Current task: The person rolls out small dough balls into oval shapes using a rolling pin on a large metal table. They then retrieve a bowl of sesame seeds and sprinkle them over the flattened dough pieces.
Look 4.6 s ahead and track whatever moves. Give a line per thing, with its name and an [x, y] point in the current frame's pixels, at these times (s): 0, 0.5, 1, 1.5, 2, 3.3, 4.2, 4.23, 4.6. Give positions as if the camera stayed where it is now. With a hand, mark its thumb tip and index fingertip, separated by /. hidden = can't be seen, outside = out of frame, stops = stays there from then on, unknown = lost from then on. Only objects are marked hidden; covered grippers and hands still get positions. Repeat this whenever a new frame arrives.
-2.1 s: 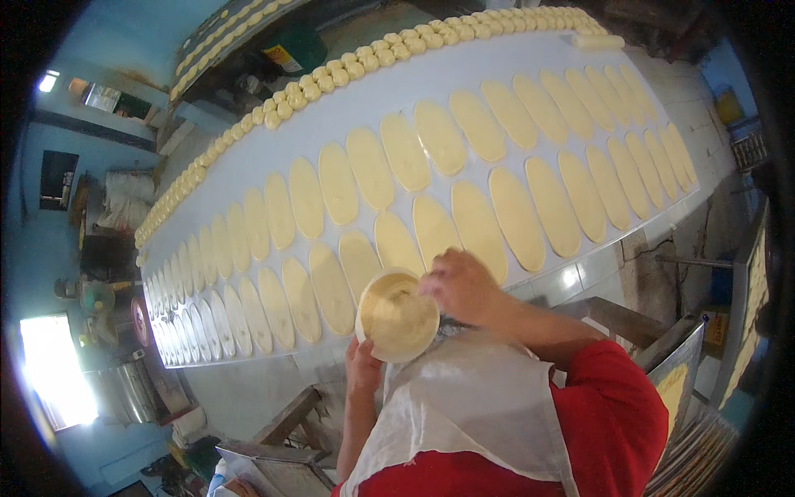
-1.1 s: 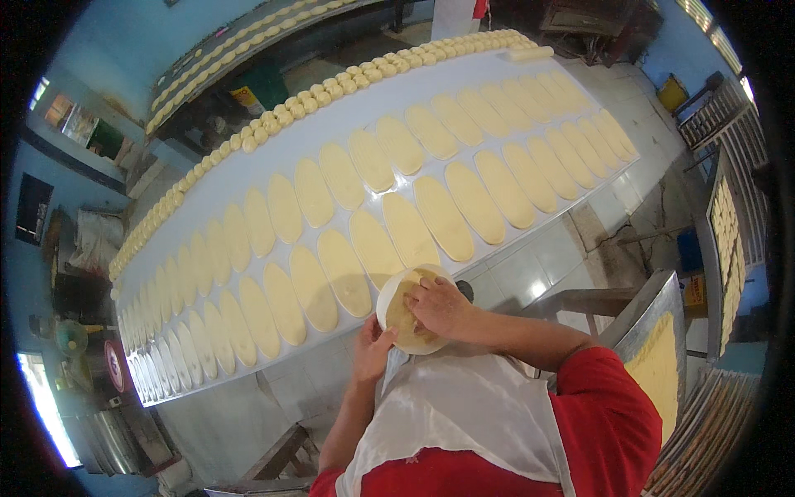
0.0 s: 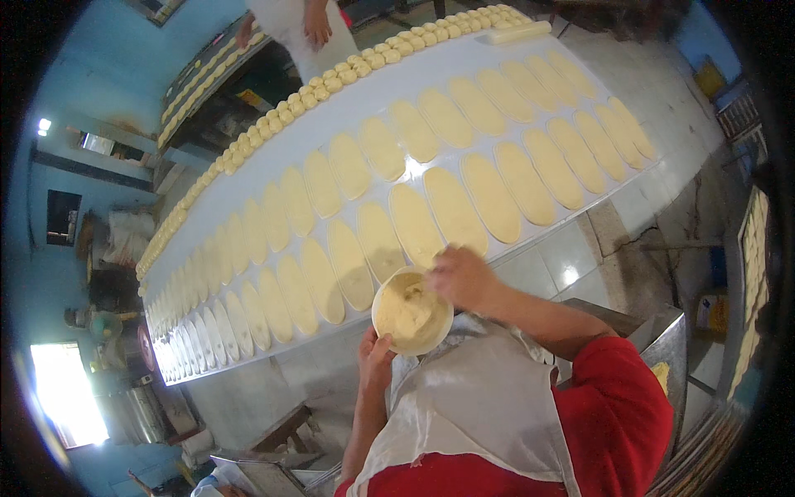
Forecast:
white bowl of pale yellow spread: [412, 311] [418, 295] [370, 267] [386, 229] [429, 219] [471, 274] [495, 267] [499, 265] [520, 252]
left hand: [388, 335]/[388, 320] [393, 318]/[396, 302] [348, 295]/[347, 281] [365, 251]/[363, 241] [407, 244]/[407, 235] [449, 299]/[446, 287] [476, 288]/[469, 276] [479, 286]/[472, 273] [502, 273]/[492, 261]
right hand: [439, 290]/[436, 279] [427, 299]/[427, 296] [391, 168]/[394, 167] [402, 194]/[400, 187] [432, 199]/[436, 202] [494, 266]/[491, 263] [517, 273]/[516, 265] [519, 274]/[518, 266] [546, 243]/[546, 241]

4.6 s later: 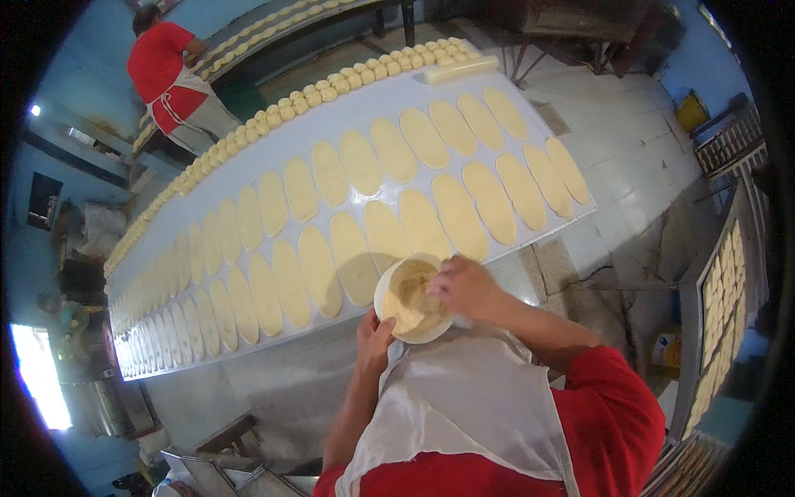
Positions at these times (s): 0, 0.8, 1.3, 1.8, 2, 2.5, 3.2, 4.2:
white bowl of pale yellow spread: [416, 298] [445, 284] [485, 267] [470, 261] [474, 247] [434, 209] [405, 199] [469, 200]
left hand: [392, 317]/[390, 304] [421, 313]/[411, 298] [455, 294]/[443, 280] [441, 286]/[431, 272] [444, 271]/[434, 262] [415, 246]/[405, 237] [388, 239]/[378, 229] [449, 234]/[435, 229]
right hand: [438, 293]/[439, 291] [472, 279]/[468, 271] [506, 259]/[499, 255] [548, 199]/[551, 199] [510, 225]/[513, 221] [454, 227]/[456, 226] [458, 144]/[461, 141] [487, 143]/[486, 142]

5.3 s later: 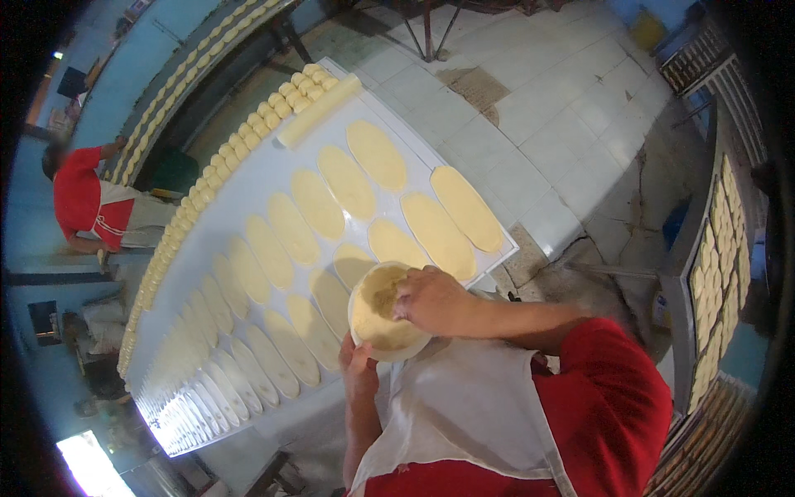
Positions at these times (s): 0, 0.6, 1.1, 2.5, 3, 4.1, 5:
white bowl of pale yellow spread: [390, 311] [382, 336] [369, 298] [221, 184] stops
left hand: [365, 344]/[365, 321] [357, 382]/[355, 357] [335, 341]/[347, 328] [400, 439]/[394, 409] [395, 461]/[365, 438] [289, 488]/[279, 479] [257, 466]/[246, 450]
right hand: [407, 317]/[407, 314] [476, 231]/[475, 213] [374, 311]/[366, 305] [463, 348]/[437, 335] [386, 358]/[354, 353] [290, 437]/[291, 439] [260, 445]/[255, 436]

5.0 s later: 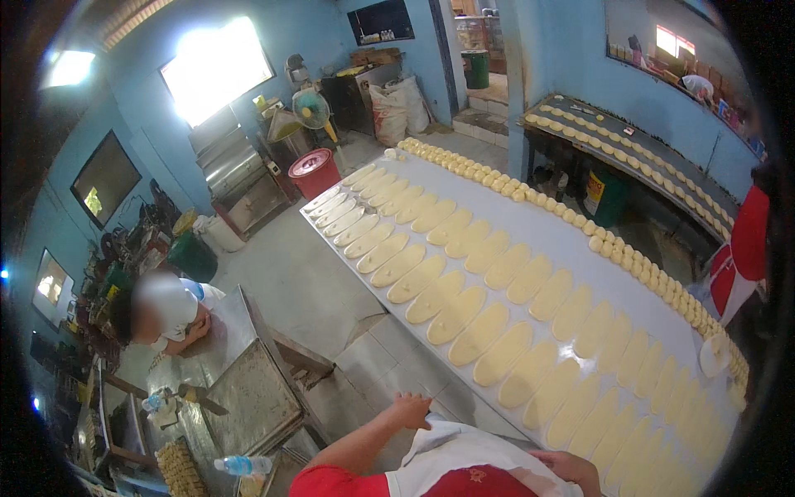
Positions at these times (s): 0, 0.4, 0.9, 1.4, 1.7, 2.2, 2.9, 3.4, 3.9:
left hand: [437, 436]/[441, 404] [401, 366]/[408, 334] [317, 332]/[321, 332] [268, 307]/[271, 312] [257, 228]/[257, 227] [254, 237]/[253, 242] [330, 142]/[331, 143] [335, 109]/[335, 109] [317, 89]/[315, 88]
right hand: [538, 474]/[531, 454] [503, 383]/[507, 369] [365, 269]/[374, 261] [284, 242]/[292, 240] [282, 222]/[292, 221] [290, 179]/[298, 177] [324, 120]/[330, 117] [361, 100]/[365, 98] [343, 80]/[344, 77]

